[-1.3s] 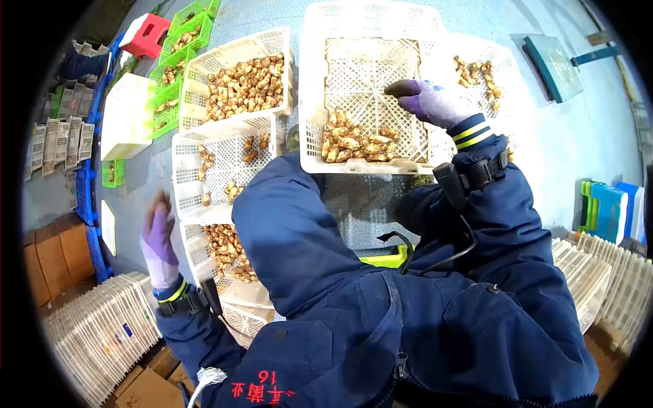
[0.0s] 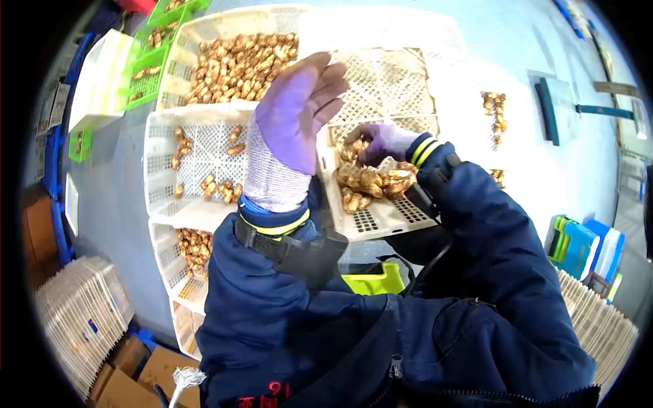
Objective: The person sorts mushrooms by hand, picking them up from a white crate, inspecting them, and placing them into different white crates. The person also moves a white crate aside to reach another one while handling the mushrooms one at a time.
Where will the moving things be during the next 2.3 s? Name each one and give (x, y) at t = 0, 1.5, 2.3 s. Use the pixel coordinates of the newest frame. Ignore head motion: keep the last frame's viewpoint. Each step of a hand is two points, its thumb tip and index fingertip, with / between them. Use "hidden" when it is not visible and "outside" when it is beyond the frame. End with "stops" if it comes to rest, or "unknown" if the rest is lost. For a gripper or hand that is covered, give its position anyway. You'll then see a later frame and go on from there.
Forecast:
white perforated plastic crate: (380, 120) (483, 160) (483, 160)
left hand: (303, 72)/(322, 58) (461, 157)/(462, 127) (452, 157)/(458, 137)
right hand: (363, 159)/(350, 145) (516, 129)/(502, 111) (481, 179)/(507, 124)

